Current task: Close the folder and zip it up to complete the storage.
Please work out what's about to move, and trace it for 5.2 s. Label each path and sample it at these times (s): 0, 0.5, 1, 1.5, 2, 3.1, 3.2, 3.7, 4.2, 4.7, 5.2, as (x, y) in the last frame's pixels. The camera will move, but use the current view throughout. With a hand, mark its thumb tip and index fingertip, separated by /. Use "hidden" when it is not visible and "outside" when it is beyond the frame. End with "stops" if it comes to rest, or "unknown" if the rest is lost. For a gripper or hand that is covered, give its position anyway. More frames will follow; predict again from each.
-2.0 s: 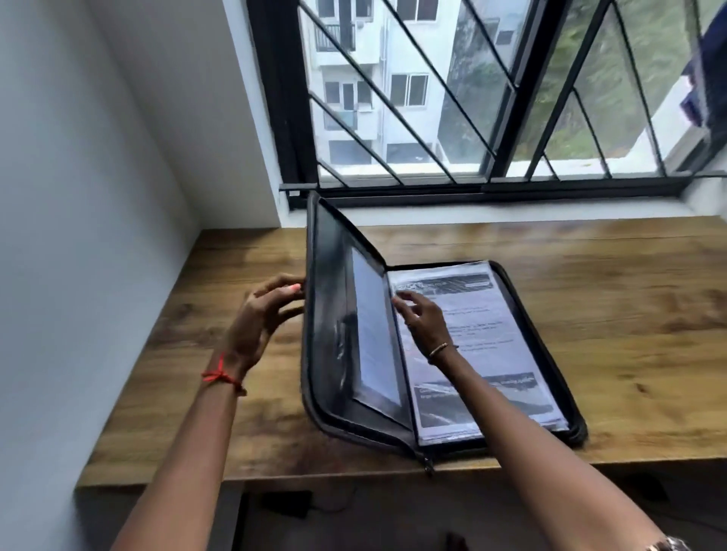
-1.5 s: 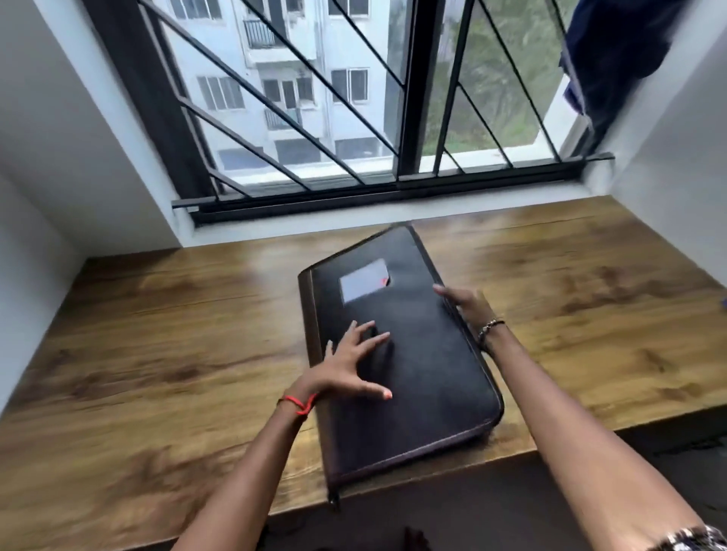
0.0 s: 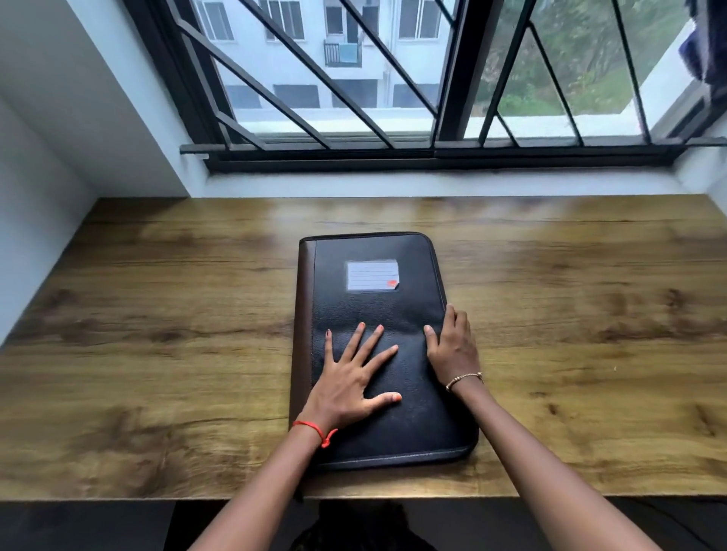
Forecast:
left hand: (402, 391)/(394, 346) (396, 391)/(392, 346) (360, 399)/(365, 359) (361, 405)/(363, 363) (359, 406)/(363, 366) (360, 409)/(362, 368) (360, 408)/(362, 368) (365, 408)/(362, 373) (380, 397)/(367, 371) (381, 399)/(370, 368) (381, 399)/(373, 365)
right hand: (428, 330)/(449, 313) (428, 337)/(445, 332) (326, 490)/(321, 508) (308, 472)/(306, 477) (321, 470)/(319, 471) (403, 457)/(405, 459) (410, 455)/(411, 459) (455, 452)/(455, 440) (476, 440)/(468, 429) (472, 395)/(471, 398) (452, 333)/(450, 332)

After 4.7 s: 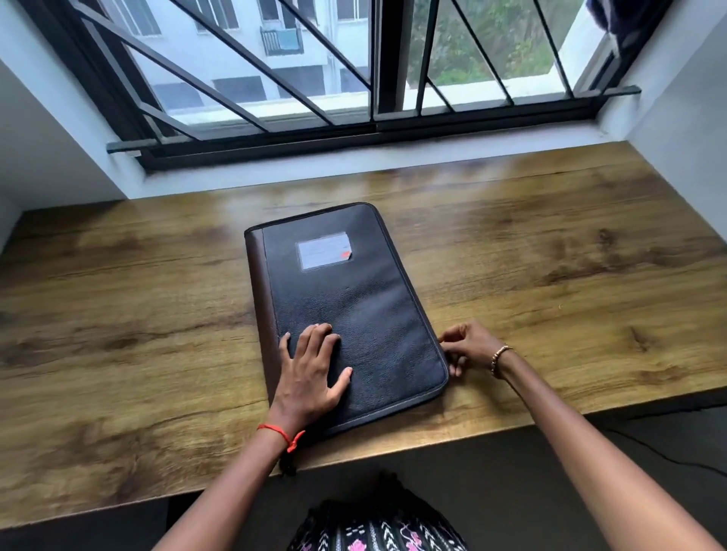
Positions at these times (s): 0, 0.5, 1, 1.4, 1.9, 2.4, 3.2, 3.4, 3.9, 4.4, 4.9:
left hand: (349, 368)/(336, 341) (349, 368)/(337, 338) (339, 324)/(329, 298) (330, 296)/(320, 273) (310, 283)/(301, 258) (308, 279)/(299, 252) (308, 272)/(301, 244) (306, 271)/(299, 246) (388, 240)/(376, 216) (580, 268)/(556, 232) (636, 272)/(610, 239)
right hand: (435, 350)/(434, 353) (410, 296)/(408, 296) (395, 260)/(388, 261) (386, 237)/(376, 234) (369, 212)/(363, 214) (321, 216)/(315, 222) (273, 224)/(267, 229) (265, 214)/(266, 217) (385, 222)/(389, 205) (620, 263)/(639, 237) outside

